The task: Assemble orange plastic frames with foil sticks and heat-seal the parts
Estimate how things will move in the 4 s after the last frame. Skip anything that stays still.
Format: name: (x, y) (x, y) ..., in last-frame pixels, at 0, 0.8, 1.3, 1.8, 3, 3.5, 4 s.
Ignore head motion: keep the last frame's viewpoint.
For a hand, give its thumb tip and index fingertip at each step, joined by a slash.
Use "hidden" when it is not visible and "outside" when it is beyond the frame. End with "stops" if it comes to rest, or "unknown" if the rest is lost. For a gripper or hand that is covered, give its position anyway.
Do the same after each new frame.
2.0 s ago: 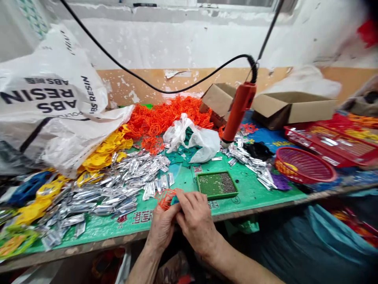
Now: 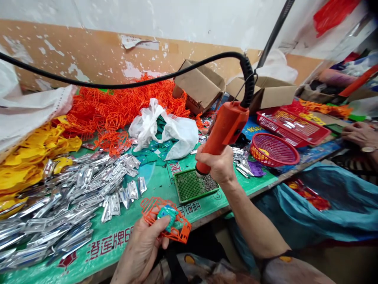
orange corded electric screwdriver: (221, 136) (227, 137) (225, 137) (233, 134) hidden hidden (231, 138)
left hand: (174, 213)/(172, 210) (174, 214)/(172, 208) (174, 214)/(172, 208) (177, 211)/(175, 207) (178, 213)/(176, 218) (179, 213)/(179, 213) (176, 210)/(174, 204)
right hand: (197, 154)/(200, 151) (204, 154)/(205, 148) (202, 155)/(205, 152) (206, 151)/(211, 148) (171, 199)/(176, 189) (180, 190)/(182, 169) (204, 156)/(208, 156)

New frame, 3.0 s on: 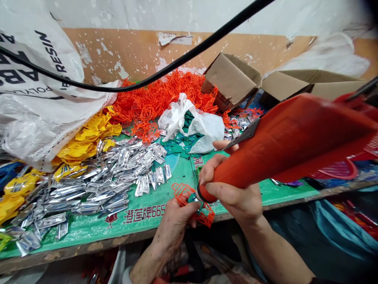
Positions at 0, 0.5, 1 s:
orange corded electric screwdriver: (281, 148) (281, 149) (273, 134)
left hand: (201, 202)/(199, 206) (203, 202)/(202, 201) (200, 198)/(197, 193)
right hand: (205, 184)/(210, 176) (214, 178)/(218, 159) (235, 151)/(239, 152)

